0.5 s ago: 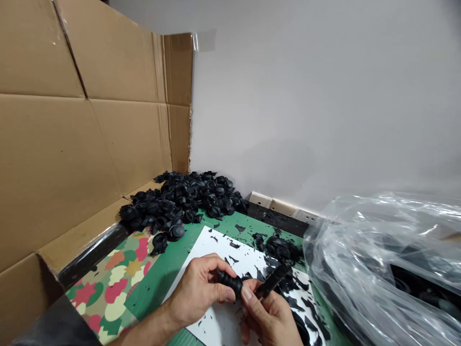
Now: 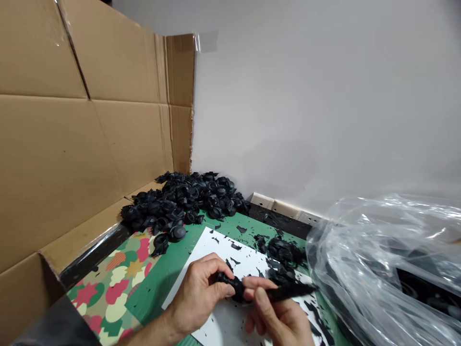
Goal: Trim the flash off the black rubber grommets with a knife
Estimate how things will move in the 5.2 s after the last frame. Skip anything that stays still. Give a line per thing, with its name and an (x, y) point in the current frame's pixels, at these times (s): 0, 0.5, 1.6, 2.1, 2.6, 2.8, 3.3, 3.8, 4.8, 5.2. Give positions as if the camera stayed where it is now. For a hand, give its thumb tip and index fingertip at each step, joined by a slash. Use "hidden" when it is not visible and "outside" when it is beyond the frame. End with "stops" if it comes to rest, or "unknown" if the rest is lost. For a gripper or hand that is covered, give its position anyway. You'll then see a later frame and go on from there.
black-handled trimming knife: (281, 292) (298, 310) (330, 309) (276, 299) (278, 295) (277, 294) (274, 293) (272, 294) (257, 287) (278, 299)
black ribbed rubber grommet: (230, 285) (229, 286) (224, 289) (229, 289) (233, 287) (233, 286) (230, 284) (229, 285) (224, 291) (243, 298)
left hand: (231, 289)/(236, 284) (231, 294)/(236, 286) (226, 299)/(231, 287) (236, 299)/(236, 287) (240, 295)/(237, 283) (239, 297)/(237, 279) (234, 299)/(235, 278) (231, 297)/(234, 280) (231, 267)/(224, 284) (246, 275)/(236, 297)
right hand: (257, 285)/(244, 285) (258, 293)/(253, 291) (272, 277)/(269, 287) (241, 297)/(239, 302) (245, 292)/(244, 302) (246, 291)/(244, 300) (242, 290)/(241, 298) (242, 291)/(240, 299) (235, 295)/(231, 292) (259, 299)/(256, 312)

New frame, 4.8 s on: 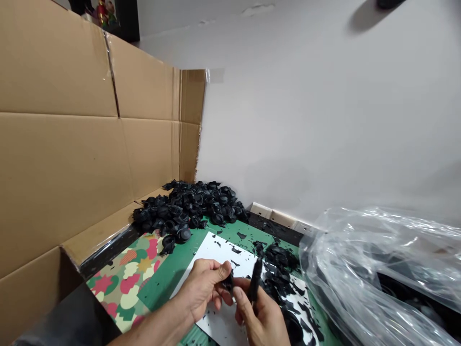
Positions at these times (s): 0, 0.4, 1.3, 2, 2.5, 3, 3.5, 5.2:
black-handled trimming knife: (255, 281) (273, 289) (289, 293) (288, 289) (290, 283) (399, 274) (383, 306) hidden
black ribbed rubber grommet: (227, 282) (243, 287) (260, 294) (258, 291) (259, 290) hidden hidden hidden
left hand: (234, 258)/(226, 277) (246, 264)/(237, 288) (265, 263)/(251, 285) (266, 266)/(252, 287) (265, 263)/(252, 286) (257, 257)/(248, 272) (279, 299)/(282, 305) (252, 289)/(246, 280)
right hand: (236, 285)/(232, 286) (257, 287)/(254, 303) (278, 291)/(273, 306) (277, 288)/(273, 307) (277, 283)/(273, 303) (345, 276)/(335, 286) (354, 307)/(352, 313) unknown

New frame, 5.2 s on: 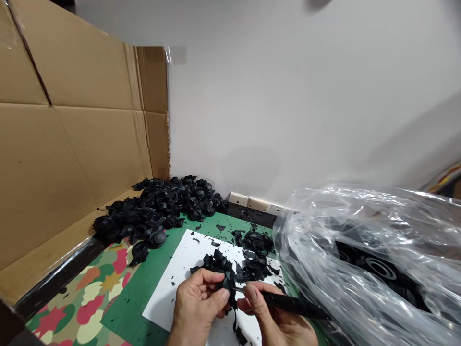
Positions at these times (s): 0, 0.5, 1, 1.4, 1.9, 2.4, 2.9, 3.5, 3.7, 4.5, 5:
black ribbed rubber grommet: (226, 287) (211, 273) (220, 271) (228, 272) (221, 280) (219, 279) (220, 280) (219, 282) (221, 278) (214, 286) (211, 283)
ragged black rubber flash cluster: hidden hidden hidden hidden hidden hidden hidden (226, 301) (206, 313) (219, 324) (247, 282)
left hand: (230, 290)/(224, 280) (210, 271)/(204, 265) (219, 272)/(210, 265) (226, 282)/(220, 265) (221, 290)/(232, 277) (220, 289)/(220, 274) (227, 288)/(225, 277) (223, 253)/(211, 265) (217, 242)/(208, 266) (221, 298)/(231, 276) (222, 299)/(219, 280)

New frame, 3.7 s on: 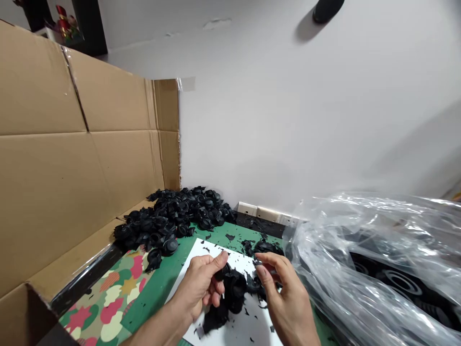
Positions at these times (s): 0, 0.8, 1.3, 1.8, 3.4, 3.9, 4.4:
black ribbed rubber grommet: (231, 283) (226, 290) (222, 287) (219, 281) (220, 291) (222, 297) (230, 306)
ragged black rubber flash cluster: (218, 315) (230, 327) (258, 290) (255, 295) (270, 324) (270, 324) hidden
left hand: (227, 248)/(219, 271) (232, 303)/(241, 282) (233, 302)/(230, 285) (220, 276)/(226, 271) (217, 283)/(227, 280) (231, 312)/(227, 286) (236, 322)/(237, 296)
right hand: (257, 265)/(253, 261) (238, 283)/(235, 292) (275, 259)/(275, 268) (266, 268)/(266, 280) unknown

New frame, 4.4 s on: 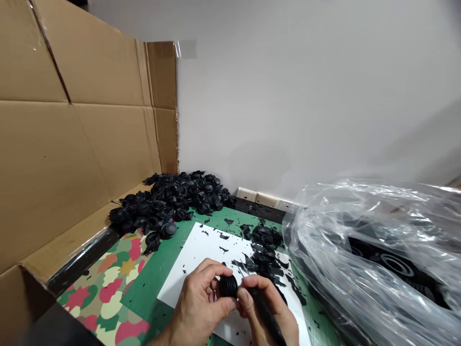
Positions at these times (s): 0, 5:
left hand: (234, 301)/(235, 277) (233, 303)/(239, 292)

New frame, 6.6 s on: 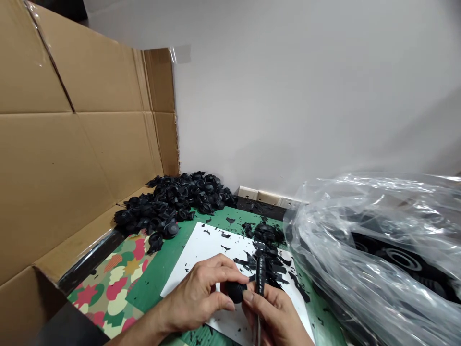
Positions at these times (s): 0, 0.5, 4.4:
left hand: (232, 306)/(251, 284) (239, 307)/(240, 281) (233, 297)/(232, 266)

